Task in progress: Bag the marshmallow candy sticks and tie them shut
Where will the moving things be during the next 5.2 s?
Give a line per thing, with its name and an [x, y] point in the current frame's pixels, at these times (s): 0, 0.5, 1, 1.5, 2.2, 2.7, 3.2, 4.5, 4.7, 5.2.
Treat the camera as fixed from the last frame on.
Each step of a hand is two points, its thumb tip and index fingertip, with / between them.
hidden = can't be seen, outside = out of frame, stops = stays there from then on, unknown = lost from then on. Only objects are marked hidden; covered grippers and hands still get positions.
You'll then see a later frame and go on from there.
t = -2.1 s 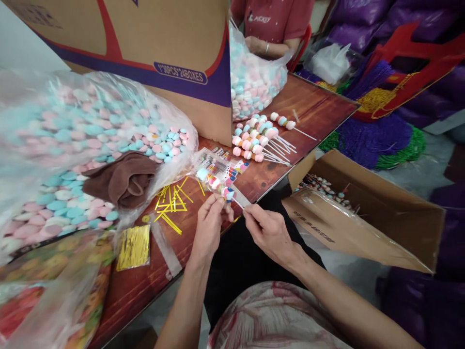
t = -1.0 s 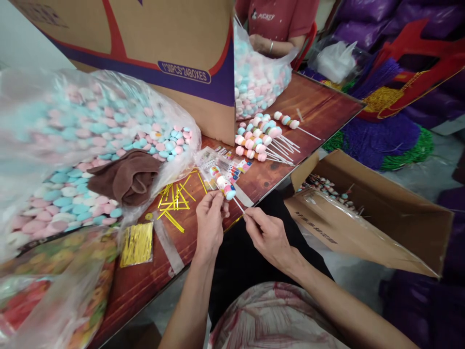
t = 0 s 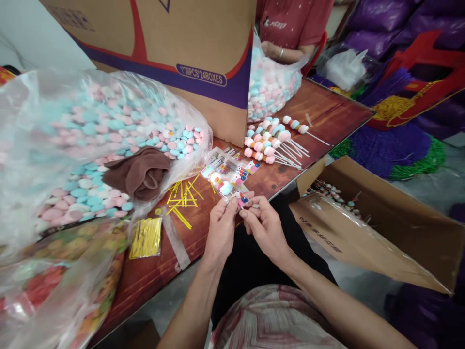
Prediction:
blue and white marshmallow stick: [220, 183] [162, 202] [145, 209] [163, 198] [204, 184] [222, 181] [230, 182] [246, 187] [300, 179] hidden
clear printed candy bag: [219, 181] [158, 198] [144, 206] [162, 196] [204, 181] [222, 178] [231, 179] [246, 184] [300, 176] hidden
gold twist tie: hidden hidden hidden [186, 191] [205, 202] [221, 205] [225, 201] [254, 210] [297, 200] hidden
left hand: [242, 196]/[247, 197] [183, 215]/[187, 219] [158, 222]/[155, 230] [172, 212]/[165, 214] [205, 197]/[202, 207] [225, 202]/[219, 210] [226, 201]/[224, 199] [260, 206]/[261, 212] [251, 189]/[254, 188] [229, 171]/[229, 173]
right hand: [244, 208]/[246, 211] [197, 223]/[205, 237] [178, 200]/[178, 206] [193, 193]/[191, 193] [209, 202]/[213, 206] [225, 200]/[232, 204] [228, 199]/[232, 201] [256, 214]/[255, 227] [296, 205]/[294, 210] [279, 187]/[275, 187]

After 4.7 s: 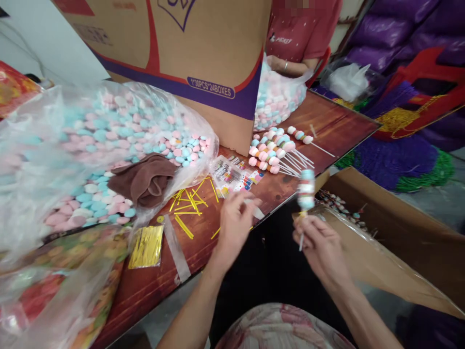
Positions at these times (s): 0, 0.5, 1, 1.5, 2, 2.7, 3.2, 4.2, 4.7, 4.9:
clear printed candy bag: hidden [230, 174] [242, 191] [239, 197] [232, 192] [230, 187] [231, 189] [229, 200] stops
pink and white marshmallow stick: hidden hidden [265, 163] [265, 163] [265, 163] [273, 165] [276, 196] [270, 206] [262, 208] [258, 206]
left hand: [256, 200]/[259, 199] [233, 180]/[233, 182] [245, 201]/[250, 208] [235, 194]/[231, 197] [217, 189]/[220, 195] [212, 188]/[219, 193] [212, 186]/[217, 191] [217, 186]/[218, 195] [221, 188]/[222, 193] [224, 187]/[225, 192]
right hand: [302, 218]/[301, 223] [285, 198]/[280, 198] [251, 192]/[255, 202] [258, 190]/[267, 210] [280, 161]/[281, 160] [291, 178]/[285, 179] [305, 206]/[298, 207] [297, 211]/[293, 214] [290, 216]/[284, 218] [282, 215]/[277, 218]

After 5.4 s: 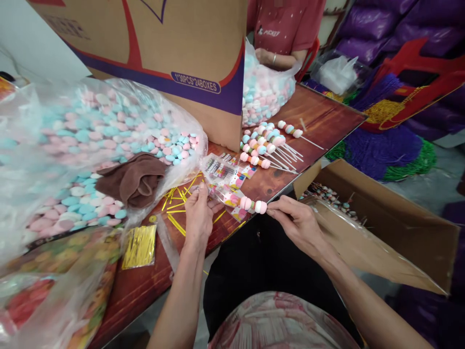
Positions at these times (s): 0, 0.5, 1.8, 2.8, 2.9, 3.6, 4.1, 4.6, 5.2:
clear printed candy bag: [222, 197] [219, 197] [224, 194] [219, 180] [220, 180] [198, 190] [173, 205] [189, 199] [210, 185]
pink and white marshmallow stick: [246, 203] [242, 203] [236, 202] [222, 184] [224, 183] [202, 193] [180, 209] [195, 202] [210, 186]
small stack of printed candy bags: hidden hidden hidden [289, 172] [289, 172] [281, 175] [211, 168] [230, 182] [239, 179]
left hand: [207, 180]/[211, 188] [201, 186]/[207, 194] [221, 188]/[226, 191] [227, 180]/[230, 185] [232, 183]/[236, 187] [197, 183]/[201, 185] [173, 199]/[177, 198] [193, 193]/[194, 192] [221, 189]/[225, 189]
right hand: [271, 208]/[265, 213] [270, 212]/[262, 216] [255, 213]/[254, 224] [247, 202]/[251, 215] [249, 204]/[251, 216] [262, 195]/[273, 182] [199, 197]/[199, 179] [238, 191]/[231, 192] [238, 213]/[235, 223]

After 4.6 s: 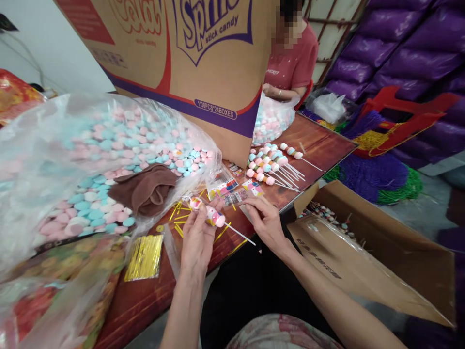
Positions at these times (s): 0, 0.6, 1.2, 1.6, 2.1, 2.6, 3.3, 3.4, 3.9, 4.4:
clear printed candy bag: [203, 208] [224, 196] [226, 200] [215, 200] [207, 203] [178, 214] [161, 220] [163, 217] [198, 203] [216, 198]
pink and white marshmallow stick: [208, 211] [224, 197] [227, 202] [216, 200] [206, 202] [180, 216] [162, 223] [164, 220] [198, 206] [216, 201]
gold twist tie: hidden hidden hidden hidden hidden hidden hidden hidden [193, 229] [213, 222]
left hand: [208, 203]/[208, 202] [235, 200]/[237, 201] [242, 209]/[246, 209] [241, 215]/[244, 214] [229, 214]/[233, 215] [198, 234]/[203, 223] [171, 240]/[167, 243] [171, 238]/[168, 240] [199, 224]/[194, 226] [213, 220]/[212, 228]
right hand: [249, 203]/[243, 204] [248, 224]/[245, 235] [248, 232]/[252, 247] [243, 224]/[247, 240] [233, 228]/[239, 244] [205, 236]/[214, 253] [198, 221]/[195, 221] [203, 219]/[199, 221] [205, 231]/[207, 232] [217, 220]/[219, 226]

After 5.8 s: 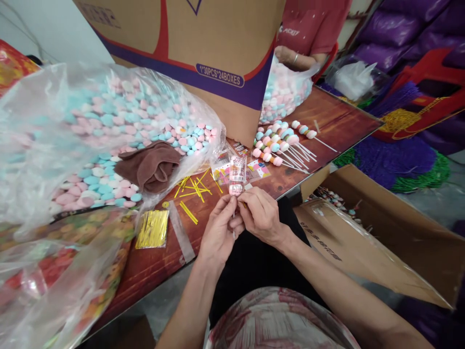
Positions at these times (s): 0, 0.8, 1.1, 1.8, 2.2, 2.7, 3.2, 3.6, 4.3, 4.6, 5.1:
clear printed candy bag: [237, 174] [277, 183] [360, 185] hidden hidden hidden hidden hidden hidden hidden hidden
pink and white marshmallow stick: [236, 177] [277, 185] [360, 188] hidden hidden hidden hidden hidden hidden hidden hidden
gold twist tie: [236, 198] [279, 208] hidden hidden hidden hidden hidden hidden hidden hidden hidden
clear printed candy bag: hidden hidden [250, 166] [253, 180] [249, 184] [243, 185] [234, 183] [229, 180] [228, 178] [228, 183] [227, 183]
pink and orange marshmallow stick: hidden [269, 154] [269, 154] [269, 154] [269, 154] [269, 154] [269, 154] [269, 154] [268, 179] [264, 187] [260, 188]
left hand: [239, 198]/[236, 199] [280, 205]/[280, 213] [258, 166]/[256, 162] [261, 187]/[259, 186] [250, 181]/[245, 181] [245, 180]/[238, 180] [224, 176]/[225, 180] [216, 177]/[219, 180] [218, 174]/[218, 178] [230, 174]/[226, 177] [226, 177]/[223, 180]
right hand: [240, 203]/[235, 206] [281, 215]/[278, 223] [343, 188]/[334, 187] [263, 174]/[265, 180] [258, 182]/[263, 194] [260, 182]/[268, 203] [282, 167]/[281, 166] [284, 163]/[280, 164] [288, 191]/[283, 193] [284, 194]/[280, 200] [281, 198]/[282, 209]

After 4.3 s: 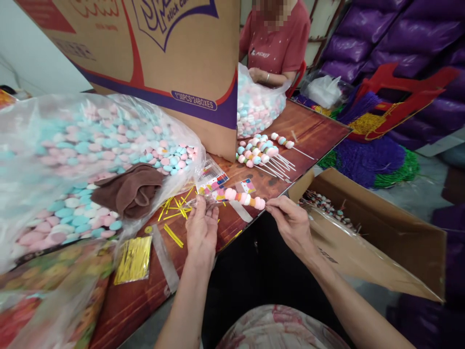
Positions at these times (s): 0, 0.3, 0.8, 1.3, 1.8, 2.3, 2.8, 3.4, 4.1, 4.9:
clear printed candy bag: [211, 197] [210, 203] [209, 204] [213, 205] [221, 207] [212, 205] [211, 200] [211, 196] [210, 208] [203, 201]
pink and orange marshmallow stick: [245, 199] [242, 207] [239, 208] [238, 209] [243, 210] [232, 212] [225, 210] [222, 205] [218, 214] [207, 207]
left hand: [200, 194]/[201, 197] [211, 195]/[208, 197] [207, 198]/[206, 200] [212, 198]/[211, 201] [218, 197]/[217, 201] [210, 198]/[212, 198] [223, 202]/[228, 202] [232, 205]/[238, 204] [213, 198]/[219, 201] [216, 199]/[220, 203]
right hand: [269, 205]/[265, 208] [266, 209]/[263, 215] [264, 213]/[266, 224] [263, 212]/[263, 221] [269, 213]/[264, 218] [256, 221]/[251, 224] [244, 223]/[239, 230] [238, 216]/[244, 230] [236, 221]/[239, 233] [234, 233]/[239, 246]

